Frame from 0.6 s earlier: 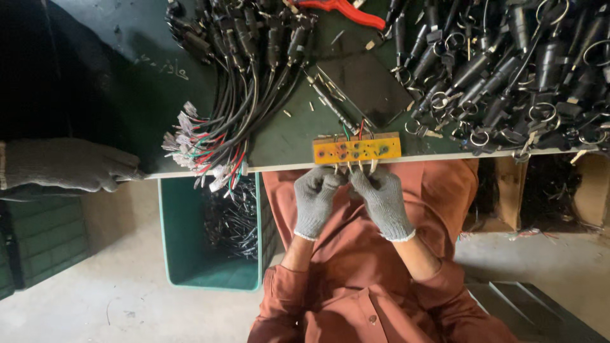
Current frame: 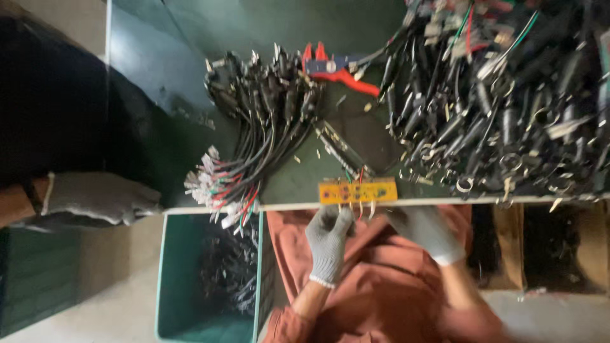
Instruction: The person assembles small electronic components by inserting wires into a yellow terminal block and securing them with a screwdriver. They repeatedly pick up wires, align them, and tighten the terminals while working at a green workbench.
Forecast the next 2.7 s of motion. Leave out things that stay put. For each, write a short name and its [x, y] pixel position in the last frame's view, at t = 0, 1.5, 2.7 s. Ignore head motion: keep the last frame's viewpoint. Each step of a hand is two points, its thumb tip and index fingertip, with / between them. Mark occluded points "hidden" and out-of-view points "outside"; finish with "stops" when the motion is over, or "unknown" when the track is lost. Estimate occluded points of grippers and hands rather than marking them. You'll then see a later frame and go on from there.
black ignition switch with wires: [351, 229] [348, 252] [355, 253]
left hand: [347, 212]/[348, 220] [350, 234]/[343, 224] [365, 254]/[369, 245]
right hand: [386, 218]/[384, 205] [375, 273]/[373, 262] [387, 256]/[384, 245]

